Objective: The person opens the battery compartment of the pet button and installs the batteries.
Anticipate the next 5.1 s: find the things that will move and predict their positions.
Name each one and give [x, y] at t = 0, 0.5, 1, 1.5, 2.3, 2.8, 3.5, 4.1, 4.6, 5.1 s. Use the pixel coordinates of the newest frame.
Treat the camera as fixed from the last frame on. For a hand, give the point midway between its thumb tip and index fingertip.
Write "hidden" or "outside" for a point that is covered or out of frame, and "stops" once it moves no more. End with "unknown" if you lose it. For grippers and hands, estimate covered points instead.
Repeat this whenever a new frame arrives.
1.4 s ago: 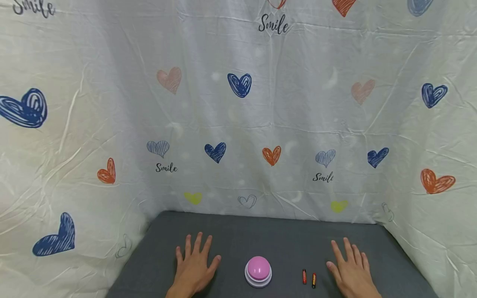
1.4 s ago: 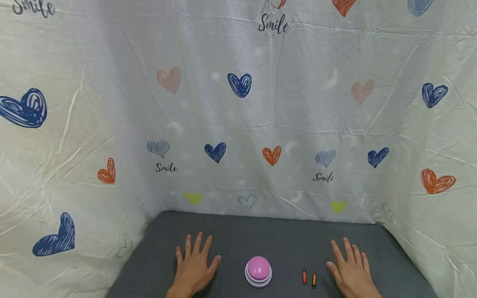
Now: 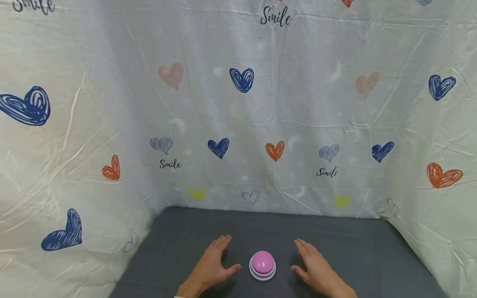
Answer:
pink and white pet button: [262, 266] [262, 266] [262, 265] [262, 265] [259, 246] [258, 244] [259, 254] [260, 267] stops
white battery cover: hidden hidden hidden hidden hidden [259, 243] [259, 246] [260, 259] stops
left hand: [222, 247] [233, 257] [242, 264] [242, 263] [237, 243] [234, 237] [236, 246] [238, 260] [238, 264] [238, 264]
right hand: [278, 251] [263, 259] [255, 264] [255, 262] [255, 243] [254, 241] [255, 248] [258, 261] [257, 264] [252, 256]

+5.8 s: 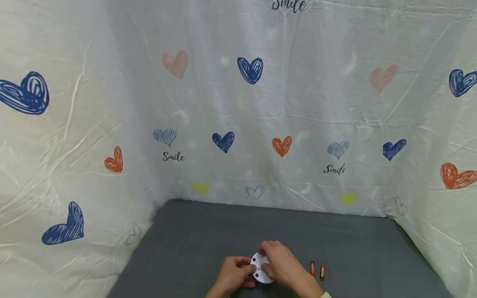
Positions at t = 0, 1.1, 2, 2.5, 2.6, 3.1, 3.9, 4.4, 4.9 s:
white battery cover: [263, 260] [262, 260] [340, 267] [343, 278] [343, 278] stops
right hand: [247, 257] [245, 252] [320, 257] [324, 269] [323, 269] [309, 260] [297, 263] [292, 266] [290, 266]

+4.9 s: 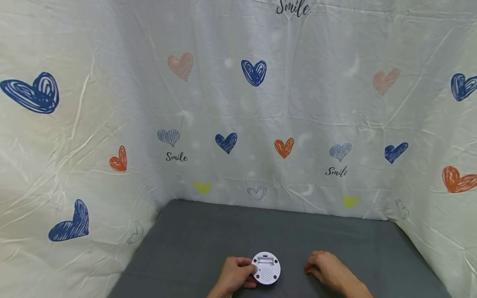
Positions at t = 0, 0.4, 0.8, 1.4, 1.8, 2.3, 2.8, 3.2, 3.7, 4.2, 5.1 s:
orange and black battery: [310, 269] [306, 259] [290, 253] [270, 257] [268, 259] stops
right hand: [291, 267] [286, 259] [270, 252] [254, 257] [252, 258] [250, 257] [259, 251] [257, 256] [256, 257] [261, 252] [301, 263]

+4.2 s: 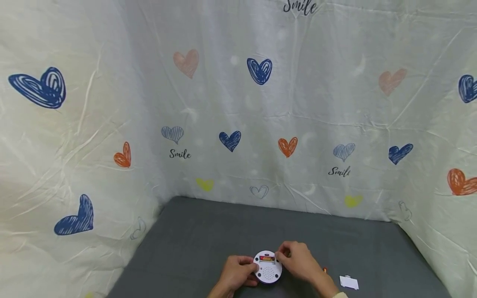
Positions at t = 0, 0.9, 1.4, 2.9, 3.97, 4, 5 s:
orange and black battery: [325, 272] [325, 272] [324, 274] [271, 254] [264, 260] stops
right hand: [262, 251] [302, 262] [307, 271] [256, 252] [248, 258] [248, 258] [251, 255]

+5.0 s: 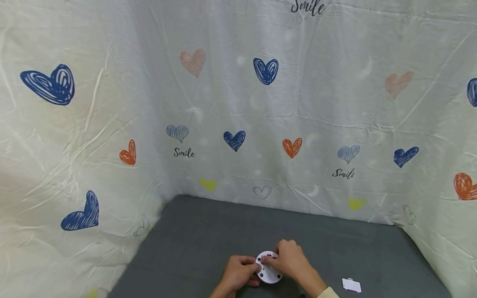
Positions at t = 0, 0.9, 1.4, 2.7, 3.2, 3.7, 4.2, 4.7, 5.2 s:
white battery cover: [351, 285] [351, 285] [351, 285] [348, 283] [336, 270] [306, 248] [281, 248] [269, 256] [267, 258]
right hand: [254, 255] [262, 250] [290, 245] [331, 283] [321, 269] [290, 248] [266, 246] [254, 254] [253, 256]

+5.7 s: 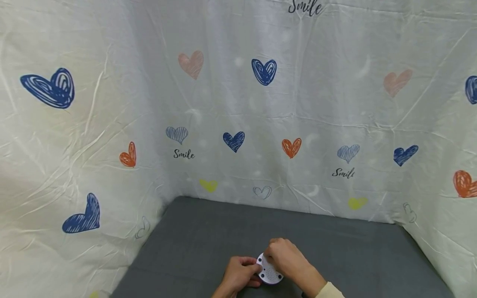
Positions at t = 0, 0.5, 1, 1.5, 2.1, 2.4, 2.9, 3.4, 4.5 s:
pink and white pet button: [270, 268] [270, 267] [271, 268] [270, 268] [270, 268] [270, 268] [269, 263] [269, 253] [268, 266]
left hand: [246, 262] [246, 261] [246, 262] [246, 261] [246, 261] [246, 261] [245, 256] [245, 249] [242, 263]
right hand: [253, 256] [255, 248] [259, 254] [264, 250] [267, 262] [266, 267] [264, 259] [264, 251] [268, 266]

